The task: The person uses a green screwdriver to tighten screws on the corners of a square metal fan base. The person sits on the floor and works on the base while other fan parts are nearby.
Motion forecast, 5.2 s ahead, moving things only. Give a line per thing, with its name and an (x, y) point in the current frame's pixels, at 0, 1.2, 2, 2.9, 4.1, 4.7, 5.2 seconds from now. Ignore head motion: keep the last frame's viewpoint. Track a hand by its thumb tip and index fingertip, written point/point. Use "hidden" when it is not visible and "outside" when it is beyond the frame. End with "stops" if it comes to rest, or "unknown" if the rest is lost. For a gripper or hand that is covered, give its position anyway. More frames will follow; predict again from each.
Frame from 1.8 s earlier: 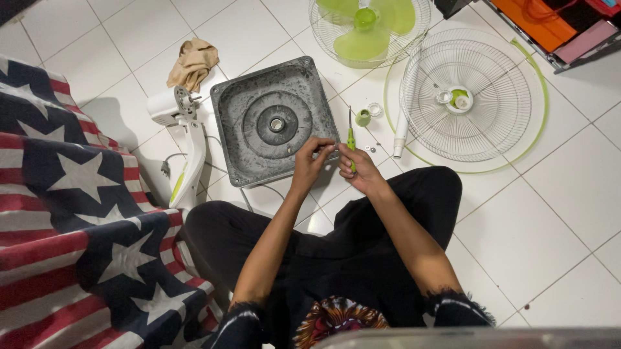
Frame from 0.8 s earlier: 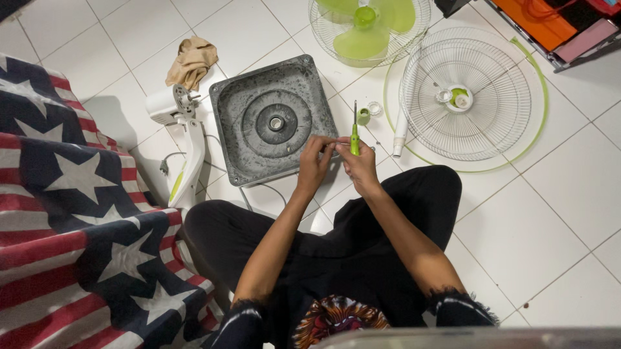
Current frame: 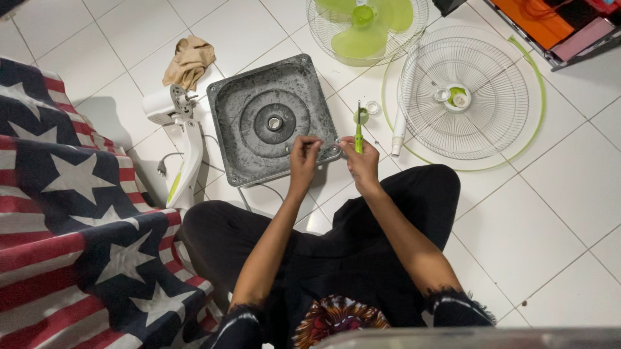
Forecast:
green screwdriver: (359, 136) (341, 137) (360, 139) (358, 162) (356, 159) (358, 152) (362, 154)
left hand: (318, 143)/(319, 141) (310, 167)/(305, 153) (299, 146)/(301, 138) (316, 146)/(313, 138) (324, 157)/(324, 150) (329, 156)/(323, 138) (326, 158)/(328, 147)
right hand: (343, 144)/(343, 142) (337, 146)/(342, 144) (356, 151)/(352, 146) (358, 169)/(358, 155) (371, 158)/(366, 162) (374, 156)/(369, 157) (365, 159)/(365, 149)

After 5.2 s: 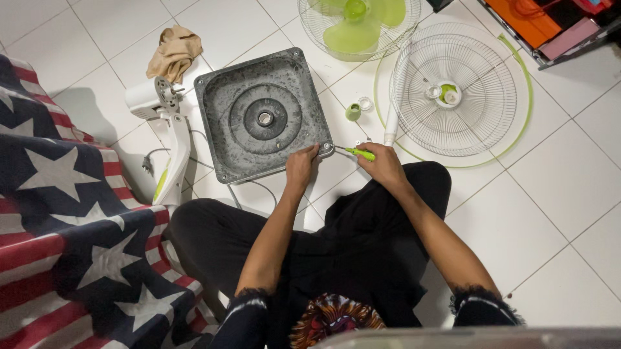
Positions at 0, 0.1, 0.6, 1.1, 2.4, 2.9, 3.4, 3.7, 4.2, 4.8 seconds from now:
green screwdriver: (356, 151) (356, 152) (357, 154) (353, 158) (351, 157) (351, 157) (341, 149) (338, 149) stops
left hand: (318, 155)/(320, 143) (320, 156)/(320, 144) (319, 160)/(316, 155) stops
right hand: (359, 156)/(359, 147) (359, 157)/(359, 147) (359, 158)/(360, 150) (355, 162)/(356, 154) (353, 160)/(355, 153) (352, 161)/(353, 153) (338, 147)/(345, 140) (339, 157)/(341, 140) (330, 157)/(340, 141) (341, 158)/(344, 143)

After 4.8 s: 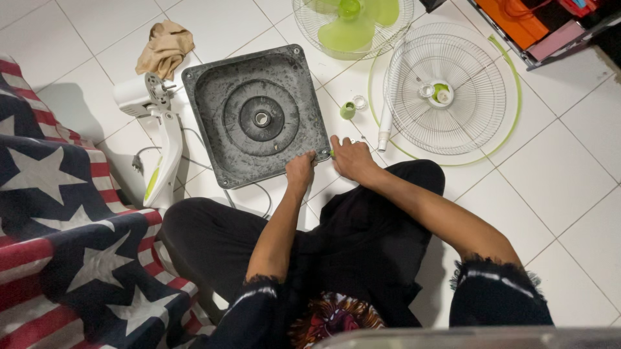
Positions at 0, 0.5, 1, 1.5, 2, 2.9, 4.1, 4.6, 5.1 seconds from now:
right hand: (336, 161)/(339, 146) (327, 160)/(342, 146) (332, 148)/(344, 149) (329, 148)/(340, 155) (335, 156)/(338, 155) (330, 152)/(346, 149) (338, 154)/(342, 154) stops

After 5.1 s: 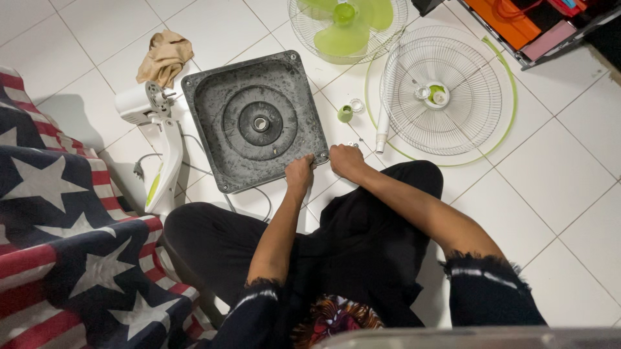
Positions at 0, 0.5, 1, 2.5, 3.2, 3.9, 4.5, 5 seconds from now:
right hand: (337, 159)/(339, 159) (332, 160)/(341, 146) (331, 159)/(335, 158) (335, 158)/(338, 161) (327, 159)/(330, 160) (333, 158)/(338, 159) (333, 164)/(333, 148) (334, 153)/(340, 163)

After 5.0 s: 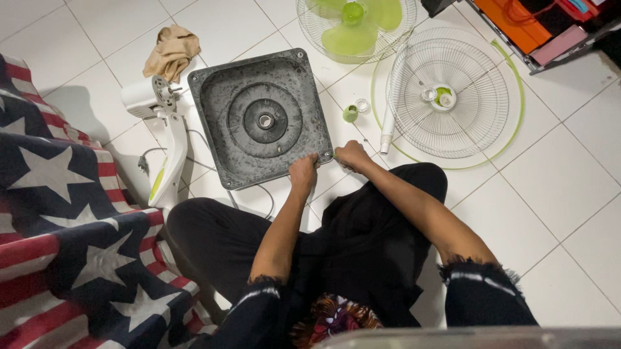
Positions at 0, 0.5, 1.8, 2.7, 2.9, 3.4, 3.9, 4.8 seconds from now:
right hand: (338, 152)/(344, 162) (336, 157)/(337, 157) (339, 157)/(336, 149) (335, 159)/(339, 157) (332, 157)/(335, 156) (337, 154)/(338, 150) (333, 151)/(343, 156) (331, 162)/(347, 147)

